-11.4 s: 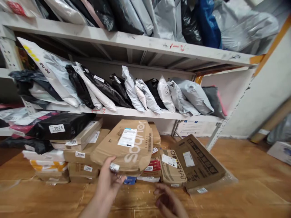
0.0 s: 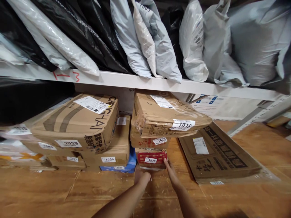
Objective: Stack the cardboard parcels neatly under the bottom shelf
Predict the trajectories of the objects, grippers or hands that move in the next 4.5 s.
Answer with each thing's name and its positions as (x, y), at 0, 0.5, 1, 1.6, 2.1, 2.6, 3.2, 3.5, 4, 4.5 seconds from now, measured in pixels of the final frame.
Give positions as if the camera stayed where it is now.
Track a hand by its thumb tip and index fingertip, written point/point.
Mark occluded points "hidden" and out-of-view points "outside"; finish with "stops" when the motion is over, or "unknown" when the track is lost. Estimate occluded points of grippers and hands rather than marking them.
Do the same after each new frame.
flat Joyoung cardboard parcel 7019: (166, 113) (163, 111) (163, 113) (163, 115) (163, 116) (176, 153) (133, 140) (129, 153) (127, 136) (136, 155)
Chenghai cardboard box 7029: (80, 123) (80, 123) (80, 123) (80, 123) (80, 123) (76, 121) (78, 122) (76, 122) (69, 122) (69, 122)
plain cardboard box 7022: (155, 132) (155, 132) (152, 119) stops
small cardboard box 7025: (149, 142) (151, 142) (153, 147) stops
red box 7026: (151, 158) (151, 157) (150, 160) (151, 162) (140, 186) stops
thin brown parcel with white tape: (152, 168) (153, 170) (151, 178) stops
right hand: (164, 158)/(159, 156) (163, 158)/(158, 157) (163, 164)/(166, 157) (164, 160)/(165, 151) (186, 119)/(186, 121) (207, 199)/(216, 175) (81, 203)/(127, 142) outside/(92, 176) (85, 182)/(104, 145) (130, 185)/(131, 159)

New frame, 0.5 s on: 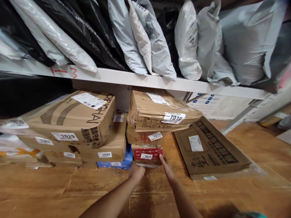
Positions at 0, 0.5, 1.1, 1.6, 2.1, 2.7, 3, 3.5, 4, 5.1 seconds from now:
flat Joyoung cardboard parcel 7019: (160, 109) (160, 111) (160, 113) (160, 114) (172, 149) (129, 136) (125, 148) (124, 132) (133, 151) (125, 117)
Chenghai cardboard box 7029: (77, 119) (77, 119) (77, 119) (77, 119) (74, 116) (75, 117) (73, 117) (66, 117) (66, 117) (72, 116)
plain cardboard box 7022: (150, 127) (146, 114) stops
red box 7026: (147, 154) (147, 156) (147, 157) (132, 172) stops
thin brown parcel with white tape: (148, 164) (146, 171) stops
right hand: (159, 154)/(155, 154) (159, 159)/(162, 154) (160, 155)/(161, 148) (179, 114)/(180, 116) (196, 187)/(206, 167) (77, 180)/(118, 124) (85, 213)/(87, 158) (82, 170)/(100, 135) (124, 173)/(126, 150) (101, 131)/(124, 112)

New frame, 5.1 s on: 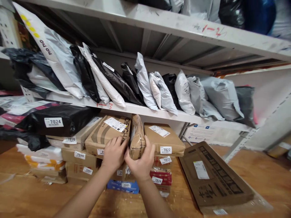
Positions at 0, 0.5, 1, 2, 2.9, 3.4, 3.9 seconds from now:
flat Joyoung cardboard parcel 7019: (137, 138) (137, 142) (138, 145) (136, 147) (136, 142) (132, 149) (124, 161)
left hand: (125, 145)/(127, 138) (125, 145)/(126, 138) (141, 127)/(143, 119) (140, 118)/(141, 122) (126, 146)/(125, 137) (121, 142)/(125, 135) (82, 138)/(98, 126)
right hand: (129, 150)/(146, 137) (127, 159)/(145, 149) (128, 161)/(145, 151) (128, 163)/(145, 150) (126, 159)/(141, 149) unknown

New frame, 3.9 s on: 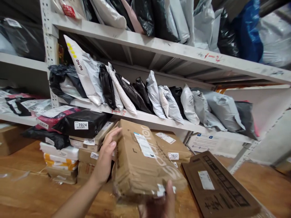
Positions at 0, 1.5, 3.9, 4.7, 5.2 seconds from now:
flat Joyoung cardboard parcel 7019: (143, 160) (114, 129) stops
plain cardboard box 7022: (172, 147) (172, 147) (162, 145) (148, 142) (146, 145)
small cardboard box 7025: (170, 166) (170, 166) (170, 166) (170, 166) (162, 155)
left hand: (113, 139)/(121, 130) (107, 135)/(98, 124) (155, 163)/(157, 150) (149, 159)/(145, 142) (159, 206)/(160, 187)
right hand: (169, 176)/(155, 166) (146, 150)/(152, 139) (186, 169)/(183, 166) (152, 159)/(157, 144) (179, 160)/(179, 159)

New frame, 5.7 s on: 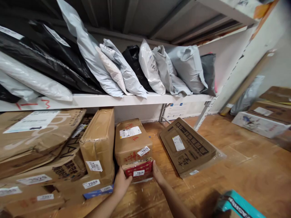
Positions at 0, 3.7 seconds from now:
left hand: (131, 175)/(127, 166) (117, 158)/(124, 165)
right hand: (154, 159)/(146, 159) (155, 158)/(153, 146)

